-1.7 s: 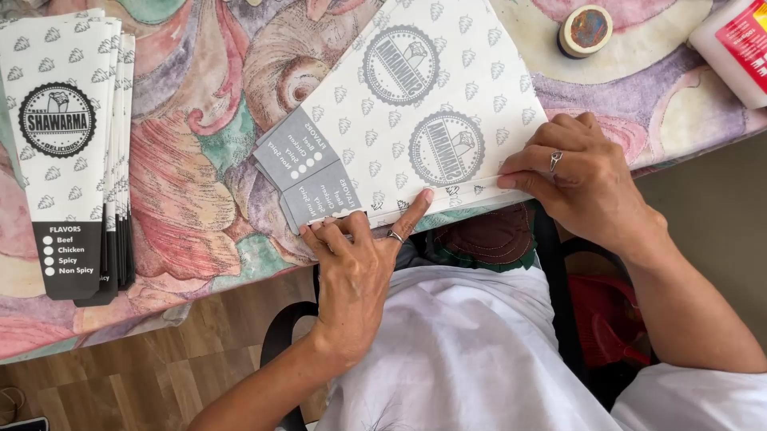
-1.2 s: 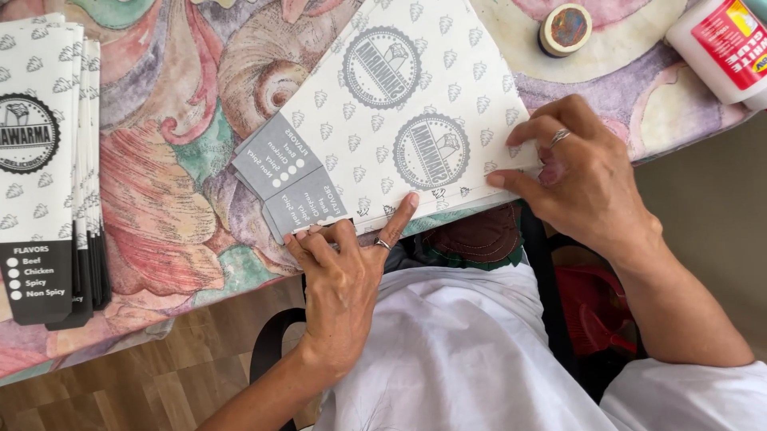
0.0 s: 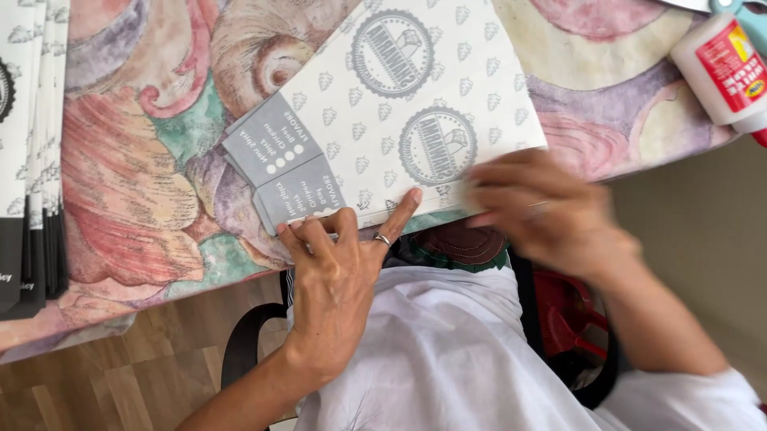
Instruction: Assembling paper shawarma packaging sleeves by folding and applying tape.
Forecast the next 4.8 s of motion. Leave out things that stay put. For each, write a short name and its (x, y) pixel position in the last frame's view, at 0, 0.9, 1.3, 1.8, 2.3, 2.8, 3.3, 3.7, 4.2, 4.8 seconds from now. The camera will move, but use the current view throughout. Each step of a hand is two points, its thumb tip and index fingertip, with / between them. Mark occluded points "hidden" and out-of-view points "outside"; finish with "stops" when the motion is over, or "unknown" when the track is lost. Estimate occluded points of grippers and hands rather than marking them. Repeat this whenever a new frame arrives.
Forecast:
small cream tape roll: (472, 195) (434, 203) (420, 200) (386, 219) (326, 224) (282, 225) (236, 230) (223, 221) (210, 225) (210, 225)
printed shawarma paper sleeve: (386, 120) (384, 124) (375, 125) (363, 130) (367, 137) (377, 128) (379, 126) (374, 125) (362, 136) (356, 139)
left hand: (314, 231)/(421, 195) (326, 229)/(416, 192) (316, 229)/(399, 193) (344, 245)/(325, 219) (371, 254)/(337, 217) (297, 236)/(277, 228) (259, 235)/(233, 225) (238, 226)/(221, 218) (278, 224)/(279, 255) (323, 227)/(316, 232)
right hand: (474, 215)/(473, 198) (440, 221)/(434, 205) (427, 224)/(416, 201) (396, 245)/(382, 194) (386, 237)/(381, 221) (402, 223)/(396, 214) (401, 220)/(397, 214) (399, 221)/(394, 216) (394, 201)/(385, 214) (387, 205)/(392, 208)

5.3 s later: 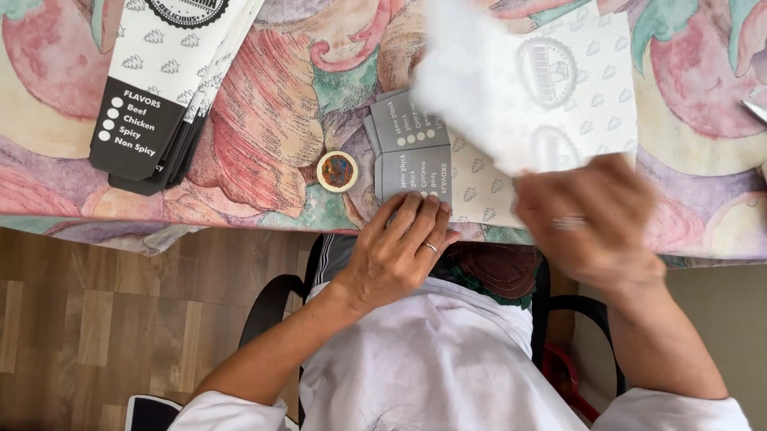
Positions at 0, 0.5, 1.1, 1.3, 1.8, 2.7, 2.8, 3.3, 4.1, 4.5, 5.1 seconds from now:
printed shawarma paper sleeve: (521, 102) (507, 120) (496, 135) (510, 150) (516, 152) (519, 157) (521, 157) (520, 156) (521, 159) (521, 157) (512, 162)
left hand: (461, 229)/(443, 208) (466, 218)/(445, 175) (467, 217)/(446, 174) (463, 212)/(446, 176) (418, 158)/(412, 169) (429, 155)/(404, 195) (426, 156)/(413, 180) (424, 154)/(405, 201) (445, 167)/(450, 177) (452, 167)/(445, 194) (503, 256)/(496, 184)
right hand: (527, 170)/(527, 190) (507, 79)/(503, 81) (516, 115)/(522, 123) (488, 181)/(487, 183) (482, 182)/(489, 193) (566, 207)/(562, 206) (567, 209)/(565, 210) (574, 213)/(571, 207) (603, 216)/(609, 220) (606, 214)/(598, 211) (559, 248)/(573, 212)

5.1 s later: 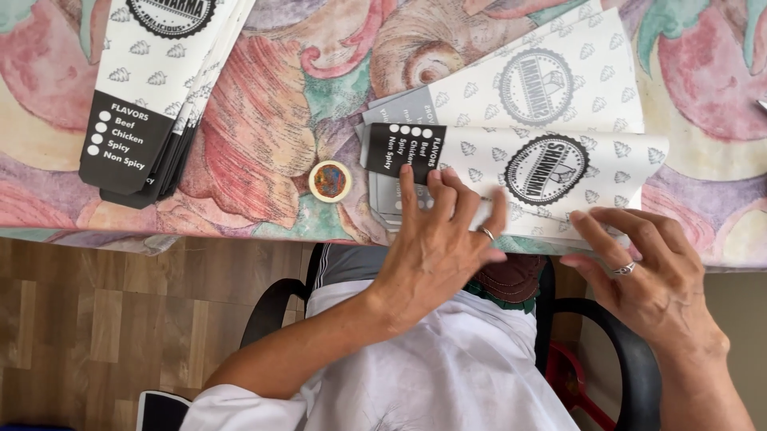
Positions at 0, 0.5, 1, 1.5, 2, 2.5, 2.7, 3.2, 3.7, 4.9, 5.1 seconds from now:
small cream tape roll: (330, 181) (330, 177) (423, 137) (595, 134) (396, 136) (436, 121) (373, 124) (495, 118) (633, 121) (728, 165) (722, 164)
printed shawarma paper sleeve: (515, 165) (513, 164) (524, 162) (501, 163) (510, 168) (501, 164) (506, 158) (503, 162) (509, 164) (512, 168) (474, 124)
left hand: (507, 261)/(498, 189) (500, 200)/(421, 164) (442, 217)/(500, 202) (435, 210)/(507, 188) (449, 217)/(507, 193) (440, 208)/(510, 188) (449, 213)/(513, 190) (432, 201)/(512, 189) (433, 197)/(518, 192) (471, 186)/(505, 187) (387, 123)/(402, 120)
right hand: (565, 255)/(579, 218) (318, 205)/(326, 196) (429, 155)/(415, 136) (588, 149)/(588, 139) (419, 145)/(400, 144) (451, 146)/(437, 134) (388, 147)/(379, 149) (507, 145)/(488, 131) (631, 139)/(630, 127) (711, 178)/(720, 169) (689, 175)/(716, 152)

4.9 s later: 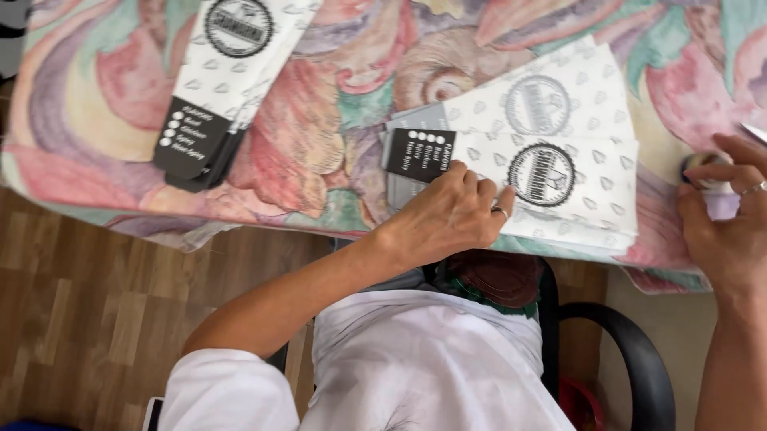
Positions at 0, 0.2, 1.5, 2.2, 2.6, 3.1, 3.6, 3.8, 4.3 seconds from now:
printed shawarma paper sleeve: (509, 170) (471, 121) (217, 63) stops
printed shawarma paper sleeve: (515, 117) (515, 117) (518, 142) stops
left hand: (473, 185)/(503, 186) (400, 120)/(412, 116) (444, 215)/(438, 192) (452, 212)/(445, 204) (453, 213)/(445, 203) (449, 211)/(445, 203) (452, 219)/(443, 204) stops
right hand: (694, 187)/(700, 177) (677, 186)/(699, 165) (540, 228)/(550, 216) (550, 223)/(549, 216) (550, 224)/(548, 216) (546, 212)/(547, 210) (547, 211)/(545, 210) (546, 212)/(545, 210) (550, 208)/(551, 207)

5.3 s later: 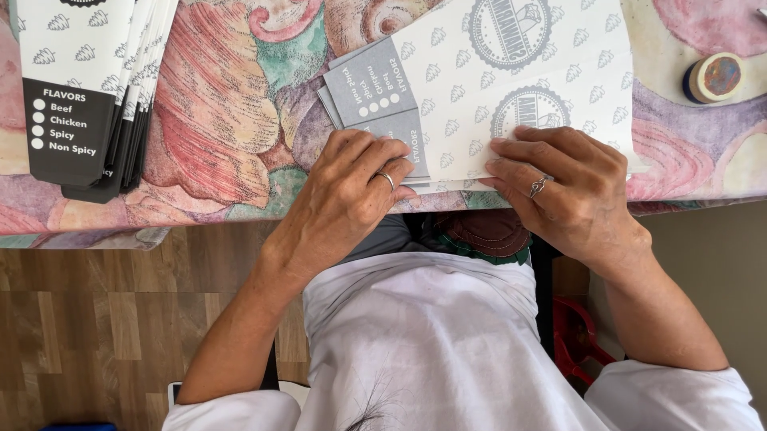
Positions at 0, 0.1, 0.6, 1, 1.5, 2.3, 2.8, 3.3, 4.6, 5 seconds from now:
printed shawarma paper sleeve: (485, 86) (486, 86) (485, 86) (485, 87) (485, 82) (485, 80) (487, 74) (489, 68) (493, 80) (495, 81)
left hand: (413, 184)/(405, 168) (413, 181)/(404, 168) (420, 187)/(406, 170) (413, 166)/(408, 165) (386, 176)/(381, 166) (371, 175)/(361, 174) (366, 160)/(357, 169) (369, 155)/(355, 165) (431, 222)/(430, 174) (443, 241)/(450, 170)
right hand: (490, 163)/(494, 166) (486, 169)/(494, 166) (489, 163)/(496, 160) (454, 180)/(466, 165) (439, 163)/(446, 173) (449, 170)/(439, 172) (442, 165)/(440, 168) (436, 158)/(447, 155) (484, 168)/(490, 161) (478, 155)/(489, 159)

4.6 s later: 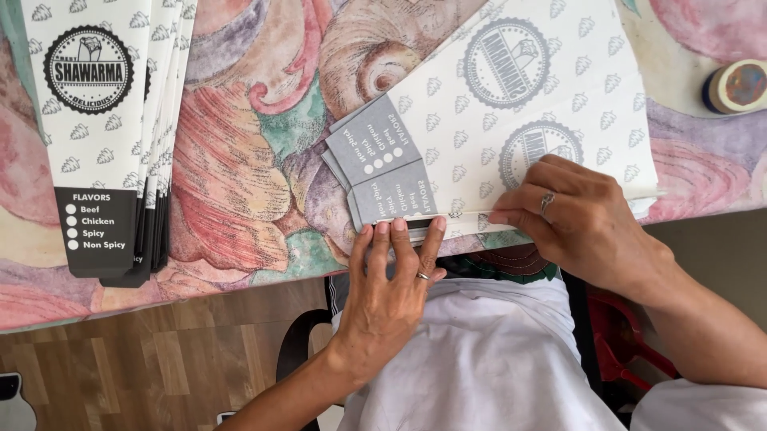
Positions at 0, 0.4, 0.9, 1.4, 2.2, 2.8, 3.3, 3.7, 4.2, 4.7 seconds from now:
small cream tape roll: (736, 87) (736, 87) (736, 87) (736, 87) (736, 87) (733, 92) (653, 200) (668, 195) (613, 208) (447, 223)
left hand: (446, 266)/(439, 225) (462, 280)/(459, 217) (398, 236)/(499, 213) (404, 236)/(518, 213) (395, 231)/(518, 216) (411, 242)/(521, 218) (417, 233)/(520, 211) (413, 238)/(517, 210) (427, 228)/(515, 209) (404, 247)/(427, 224)
right hand: (493, 215)/(498, 207) (485, 201)/(498, 204) (546, 205)/(551, 201) (534, 202)/(568, 193) (583, 202)/(619, 180) (703, 100)/(745, 104) (640, 226)/(661, 205) (659, 213)/(677, 199) (612, 237)/(620, 215) (446, 248)/(442, 223)

